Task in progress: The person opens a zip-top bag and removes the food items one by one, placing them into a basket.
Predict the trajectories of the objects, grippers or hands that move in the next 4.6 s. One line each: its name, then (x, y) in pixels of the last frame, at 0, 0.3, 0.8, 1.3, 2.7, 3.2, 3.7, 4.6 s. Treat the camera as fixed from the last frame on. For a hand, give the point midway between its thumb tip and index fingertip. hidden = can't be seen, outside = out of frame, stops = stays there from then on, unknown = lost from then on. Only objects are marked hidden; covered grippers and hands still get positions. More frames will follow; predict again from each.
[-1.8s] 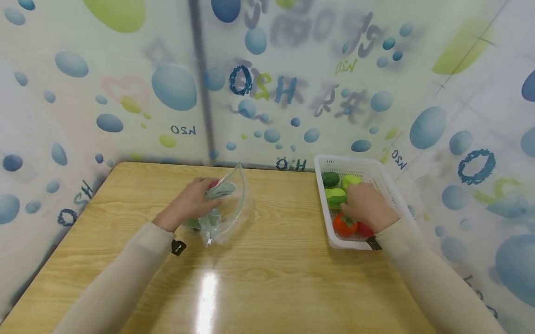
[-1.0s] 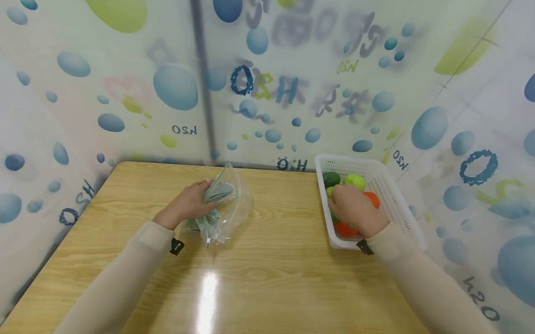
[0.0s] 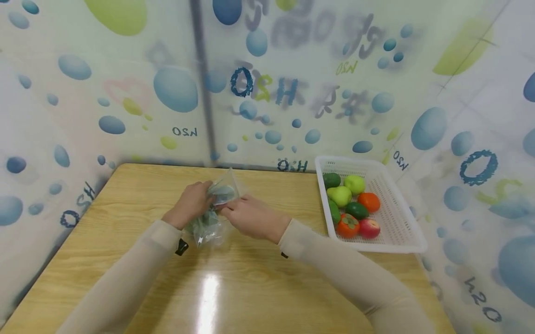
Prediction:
dark red fruit: hidden (221, 205) (222, 210) (226, 210) (289, 192) (362, 198) (377, 210) hidden
left hand: (210, 193) (208, 195) (208, 201) (211, 196) (192, 218) (195, 217) (200, 217) (197, 221)
right hand: (221, 215) (231, 220) (221, 212) (222, 209) (281, 193) (357, 201) (376, 213) (328, 201)

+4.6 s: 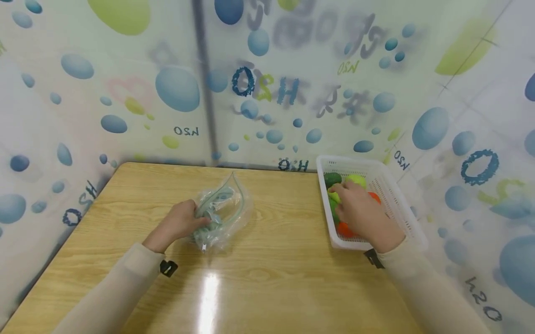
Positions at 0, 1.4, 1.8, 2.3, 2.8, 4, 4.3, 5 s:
clear zip-top bag: (222, 214) (226, 218) (228, 219) (228, 218) (229, 214) (224, 207) (224, 202) (217, 200)
green cucumber: hidden hidden hidden hidden (230, 210) (259, 201) (278, 193) (338, 176)
left hand: (199, 220) (204, 211) (208, 216) (209, 213) (207, 209) (200, 200) (196, 198) (191, 195)
right hand: (329, 201) (219, 225) (218, 231) (227, 226) (234, 214) (271, 202) (294, 194) (347, 193)

